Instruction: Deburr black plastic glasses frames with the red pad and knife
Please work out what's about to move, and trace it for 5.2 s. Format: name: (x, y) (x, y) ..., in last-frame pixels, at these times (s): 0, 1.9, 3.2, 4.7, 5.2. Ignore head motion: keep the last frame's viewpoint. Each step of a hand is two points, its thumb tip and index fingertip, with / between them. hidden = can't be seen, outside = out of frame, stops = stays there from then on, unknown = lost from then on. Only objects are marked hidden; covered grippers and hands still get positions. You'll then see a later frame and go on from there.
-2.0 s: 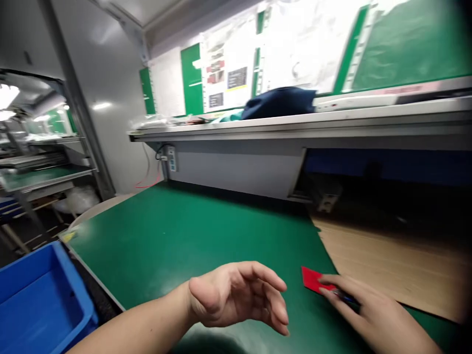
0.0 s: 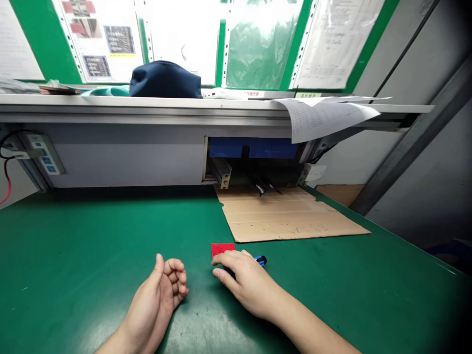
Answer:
red square pad: (223, 252) (223, 252) (222, 249) (193, 265) (198, 264)
blue utility knife: (249, 262) (281, 221) (270, 252) stops
black plastic runner frame: (265, 185) (268, 196) (132, 277) (164, 277) (165, 275)
curved black plastic shell: hidden hidden (135, 233) (184, 241) (186, 242)
curved black plastic shell: hidden hidden (102, 318) (139, 316) (137, 316)
left hand: (162, 255)/(182, 268) (171, 255)/(176, 281) (168, 262)/(187, 247) (180, 273)/(174, 313) (181, 272)/(170, 313)
right hand: (215, 268)/(213, 269) (263, 195)/(267, 203) (224, 255)/(221, 242) (205, 279)/(186, 270) (209, 280)/(187, 273)

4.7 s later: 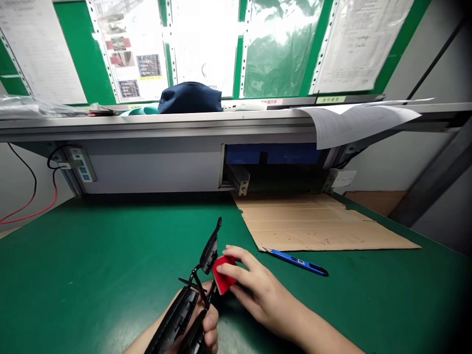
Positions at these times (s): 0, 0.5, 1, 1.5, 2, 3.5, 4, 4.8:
red square pad: (224, 273) (229, 272) (224, 286) (221, 298) (244, 248) (245, 277) (246, 270) (264, 278)
black plastic runner frame: (196, 283) (197, 281) (196, 285) (196, 288) (196, 286) (196, 295) (197, 298) (203, 334)
curved black plastic shell: (210, 249) (212, 250) (211, 253) (211, 254) (213, 252) (216, 255) (213, 255) (236, 303)
curved black plastic shell: hidden hidden hidden hidden (222, 277) (223, 265) (226, 267) (282, 350)
curved black plastic shell: (173, 321) (171, 320) (172, 323) (172, 325) (178, 327) (188, 333) (189, 335) hidden
left hand: (208, 281)/(206, 321) (209, 280)/(201, 321) (213, 282)/(205, 320) (211, 283)/(209, 313) (212, 278)/(206, 320) (211, 279)/(227, 281) (213, 279)/(233, 286) (233, 315)/(230, 301)
right hand: (236, 288)/(217, 277) (239, 290)/(218, 281) (241, 293)/(218, 286) (240, 294)/(218, 288) (253, 253)/(242, 241) (236, 278)/(224, 279) (241, 272)/(229, 263) (258, 280)/(243, 277)

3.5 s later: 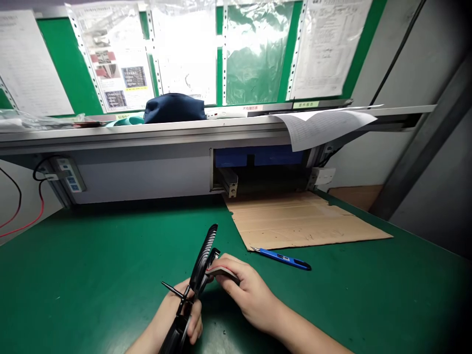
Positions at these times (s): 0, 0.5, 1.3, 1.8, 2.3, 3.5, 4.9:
red square pad: (223, 273) (223, 267) (242, 273) (238, 264) stops
black plastic runner frame: (184, 297) (186, 299) (190, 336) hidden hidden (195, 275) (158, 278)
curved black plastic shell: (204, 257) (202, 256) (222, 301) (224, 316) (232, 317) (221, 308) (221, 308)
curved black plastic shell: (210, 265) (213, 267) (262, 340) hidden hidden (216, 245) hidden
curved black plastic shell: (176, 334) (176, 336) hidden hidden hidden (172, 300) hidden
left hand: (198, 279)/(215, 280) (199, 280)/(219, 285) (217, 312)/(216, 299) (224, 313)/(207, 316) (207, 304)/(193, 321) (181, 255)/(177, 275) (193, 264)/(190, 273)
right hand: (219, 276)/(208, 278) (223, 270)/(212, 263) (241, 277)/(227, 275) (220, 325)/(223, 312) (238, 314)/(238, 311) (232, 286)/(221, 262) unknown

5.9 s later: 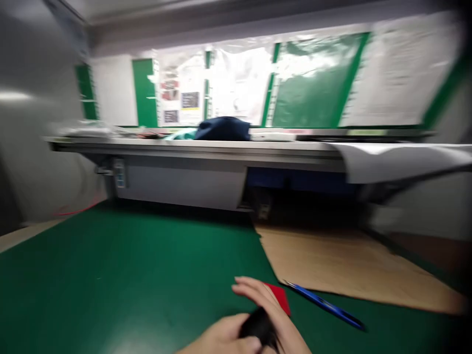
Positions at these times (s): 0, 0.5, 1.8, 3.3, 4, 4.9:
blue utility knife: (324, 305) (313, 284) (296, 303) (295, 300) (288, 313) (299, 308)
curved black plastic shell: (258, 327) (241, 316) (249, 333) (245, 319) (254, 319) (253, 324)
left hand: (259, 340)/(273, 334) (239, 294)/(238, 281) (252, 320)/(260, 329) (245, 302)/(244, 297) (251, 309)/(256, 318) (251, 315)/(260, 322)
right hand: (266, 351)/(239, 291) (308, 281)/(310, 286) (249, 327)/(267, 322) (246, 321)/(265, 314) (248, 328)/(269, 329) (246, 324)/(266, 324)

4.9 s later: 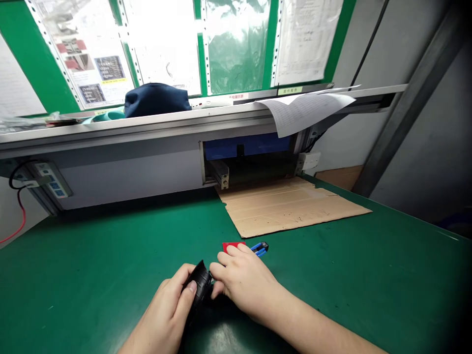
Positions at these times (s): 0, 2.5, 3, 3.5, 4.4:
blue utility knife: (249, 254) hidden hidden (303, 246) (235, 246)
curved black plastic shell: hidden hidden hidden (193, 253) (182, 270)

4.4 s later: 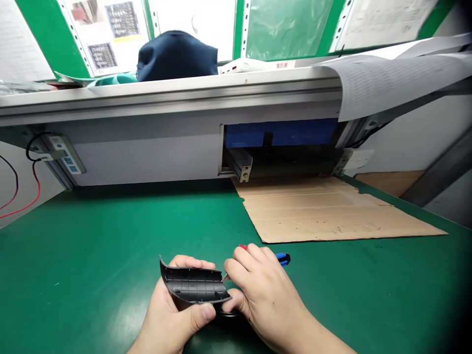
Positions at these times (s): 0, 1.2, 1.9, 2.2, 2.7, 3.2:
blue utility knife: (267, 264) (269, 278) (274, 271) (268, 276) (270, 271) (246, 296)
curved black plastic shell: (229, 313) (230, 316) (192, 259) (195, 264) (195, 271) (199, 273)
curved black plastic shell: (194, 284) (197, 279) (169, 283) (169, 289) (169, 297) (172, 297)
left hand: (213, 303)/(199, 265) (218, 289)/(214, 283) (189, 271)/(188, 245) (191, 281)/(189, 251) (196, 292)/(191, 258) (195, 291)/(193, 259)
right hand: (226, 302)/(234, 283) (252, 290)/(247, 297) (220, 296)/(228, 270) (229, 315)/(224, 274) (217, 284)/(238, 289) (243, 326)/(240, 302)

